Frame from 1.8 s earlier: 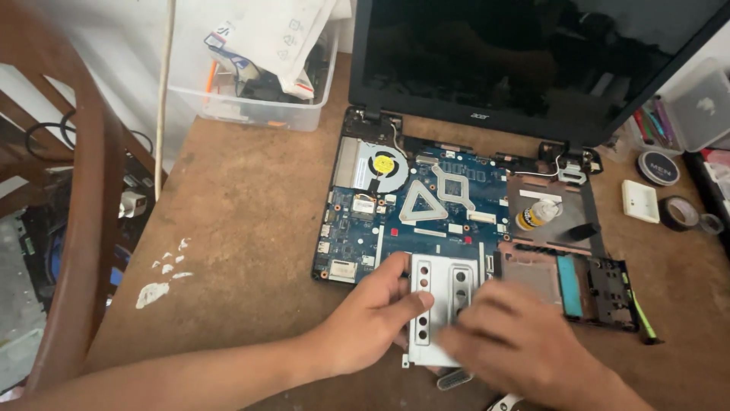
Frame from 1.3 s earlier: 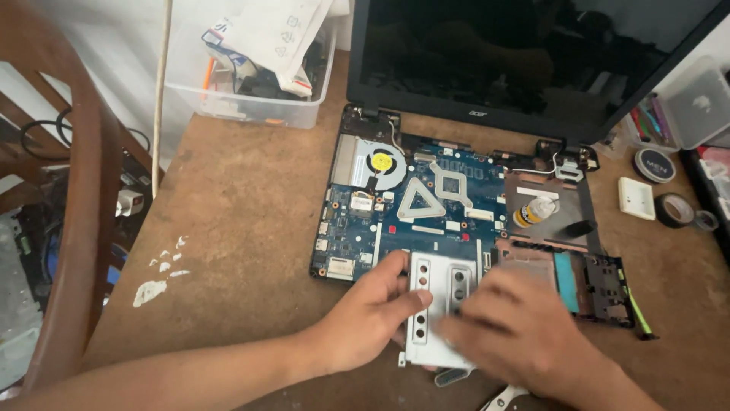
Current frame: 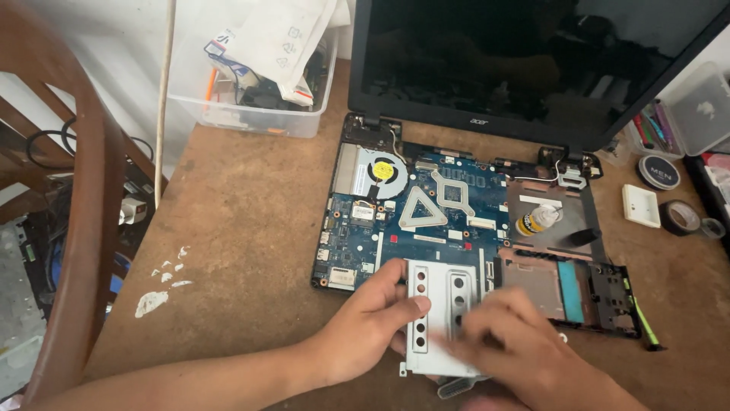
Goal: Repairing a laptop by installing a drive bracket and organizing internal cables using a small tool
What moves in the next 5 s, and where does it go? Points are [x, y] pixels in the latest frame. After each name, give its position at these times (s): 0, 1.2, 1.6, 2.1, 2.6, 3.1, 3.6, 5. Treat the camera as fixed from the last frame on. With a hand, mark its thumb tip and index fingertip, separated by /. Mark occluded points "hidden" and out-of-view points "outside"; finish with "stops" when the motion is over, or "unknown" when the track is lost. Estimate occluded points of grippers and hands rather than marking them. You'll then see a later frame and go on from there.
right hand: [458, 402]/[454, 340] [459, 403]/[450, 343] [450, 402]/[446, 346] [446, 408]/[442, 349] [452, 407]/[442, 353] [450, 410]/[444, 350] outside/[443, 350] [467, 357]/[495, 248]

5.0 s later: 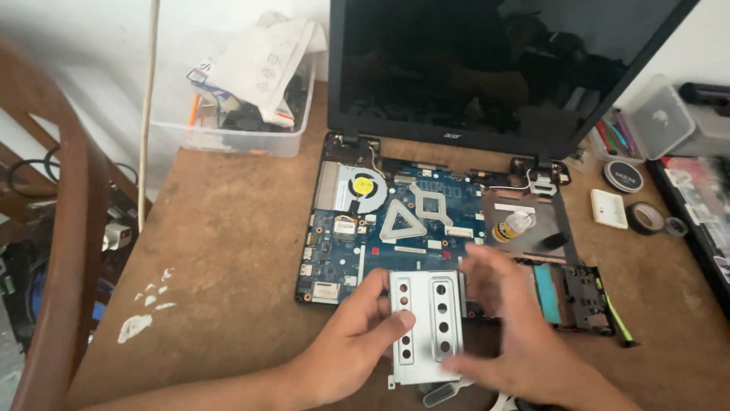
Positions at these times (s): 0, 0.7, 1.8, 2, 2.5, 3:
silver metal drive bracket: [425, 326] [434, 354] [465, 232] [439, 251] [435, 272] hidden
left hand: [412, 315]/[413, 300] [423, 329]/[426, 322] [388, 272]/[398, 242] [399, 276]/[394, 289] [364, 246]/[376, 291] [307, 187]/[329, 173]
right hand: [445, 358]/[467, 252] [473, 297]/[460, 291] [491, 273]/[473, 242] [465, 289]/[450, 255] [464, 302]/[452, 261] unknown

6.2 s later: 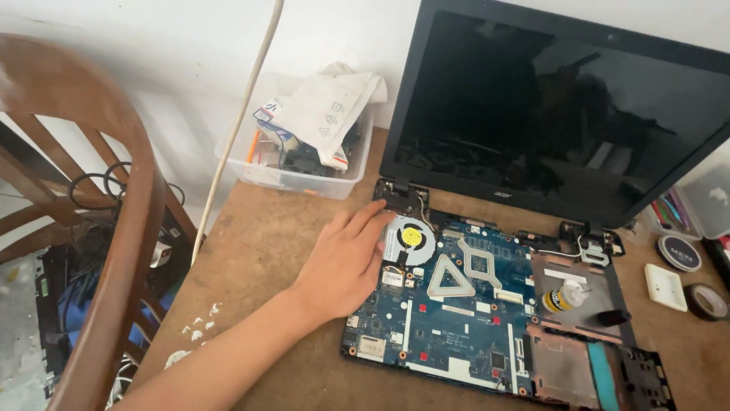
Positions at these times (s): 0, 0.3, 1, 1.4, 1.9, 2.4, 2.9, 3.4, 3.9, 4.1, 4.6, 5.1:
green precision screwdriver: hidden [595, 314] [509, 309] [565, 332] [693, 369] [694, 393] stops
flat metal pry tool: hidden hidden hidden hidden hidden hidden hidden hidden outside outside [436, 290] [385, 263]
thin metal spudger: hidden hidden hidden hidden hidden hidden hidden hidden outside outside [437, 294] [385, 272]
left hand: [378, 244]/[393, 215] [389, 242]/[399, 213] [434, 234]/[431, 219] [439, 228]/[436, 228] [426, 224]/[439, 232] [431, 229]/[437, 234] [435, 233]/[439, 231] [436, 235]/[437, 233] [441, 231]/[437, 231] [500, 254]/[489, 223] [458, 253]/[505, 317] [406, 223]/[390, 251]

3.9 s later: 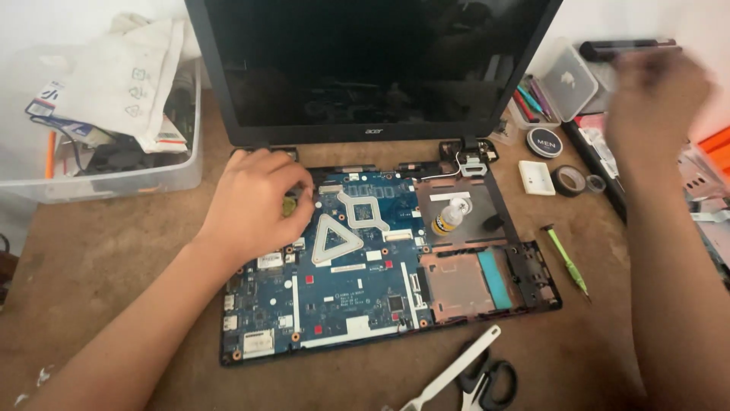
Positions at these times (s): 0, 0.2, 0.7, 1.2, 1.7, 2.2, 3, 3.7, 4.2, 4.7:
white toothbrush: [449, 372] [449, 372] [449, 372] [480, 375] [498, 343] [615, 114] hidden hidden hidden hidden
black electrical tape roll: [568, 180] [568, 180] [568, 180] [568, 180] [568, 180] [568, 180] [571, 176] [169, 49] [173, 123] [182, 121]
flat metal pry tool: [650, 50] [576, 93] [279, 266] [245, 246] [243, 247] [243, 245] [246, 239] [194, 244] [160, 226] [203, 232]
thin metal spudger: [650, 53] [577, 96] [283, 270] [248, 256] [248, 259] [247, 258] [252, 255] [206, 254] [177, 237] [210, 243]
left hand: [306, 189]/[305, 190] [347, 201]/[341, 166] [291, 216]/[368, 266] [257, 193]/[245, 232] [256, 197]/[244, 234] [253, 194]/[245, 233] [259, 192]/[252, 229] [185, 190]/[183, 225] [153, 185]/[152, 214] [210, 195]/[204, 219]
right hand: [632, 59]/[631, 80] [543, 153]/[537, 162] [305, 336]/[304, 319] outside/[409, 401] [528, 337]/[501, 315] [608, 122]/[618, 123] [567, 195]/[554, 162] [126, 77]/[120, 38] [143, 152]/[142, 108] [450, 382]/[451, 382]

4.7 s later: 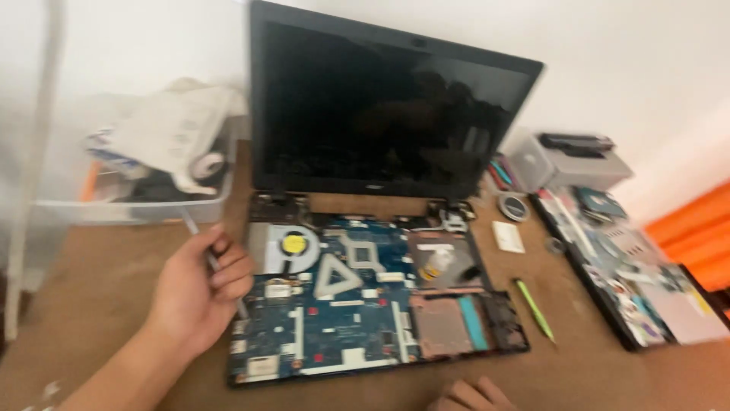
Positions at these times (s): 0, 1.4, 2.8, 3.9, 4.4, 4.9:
flat metal pry tool: [213, 263] [241, 266] [332, 305] [223, 247] [261, 201] [264, 202]
thin metal spudger: [219, 273] [250, 282] [338, 285] [396, 284] [365, 265] [382, 237]
left hand: [223, 230]/[216, 251] [248, 239]/[251, 254] [343, 301]/[346, 331] [232, 249]/[249, 245] [263, 198]/[280, 203] [267, 200]/[289, 224]
right hand: outside [301, 225]/[296, 232] [336, 291]/[322, 294] [373, 240]/[363, 252] [371, 292]/[344, 237] [357, 227]/[356, 223]

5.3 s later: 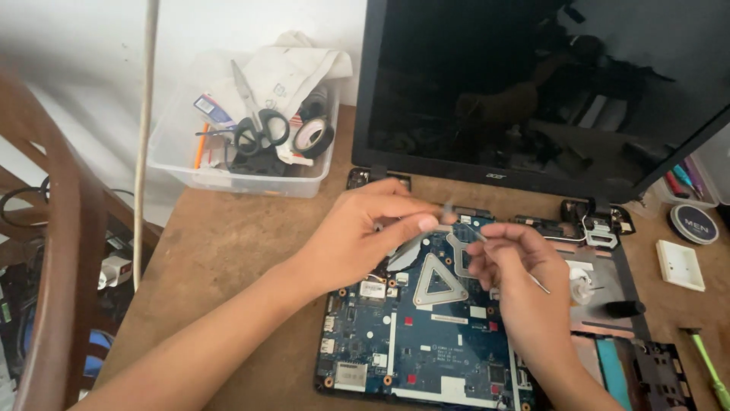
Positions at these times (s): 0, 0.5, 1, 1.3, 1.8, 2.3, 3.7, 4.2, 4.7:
flat metal pry tool: [420, 234] [417, 296] [425, 304] [400, 268] [398, 195] [421, 229] [411, 215] stops
thin metal spudger: [511, 258] [515, 258] [512, 258] [510, 258] [515, 264] [500, 253] [502, 270] stops
left hand: [431, 223]/[452, 209] [425, 317]/[406, 279] [423, 313]/[406, 306] [424, 284]/[436, 251] [399, 198]/[417, 198] [402, 248]/[419, 248] [404, 215]/[408, 219] stops
right hand: [491, 242]/[479, 235] [504, 241]/[490, 233] [500, 243]/[486, 234] [500, 241]/[491, 229] [497, 238]/[482, 239] [494, 241]/[486, 236] [490, 255]/[480, 251] stops

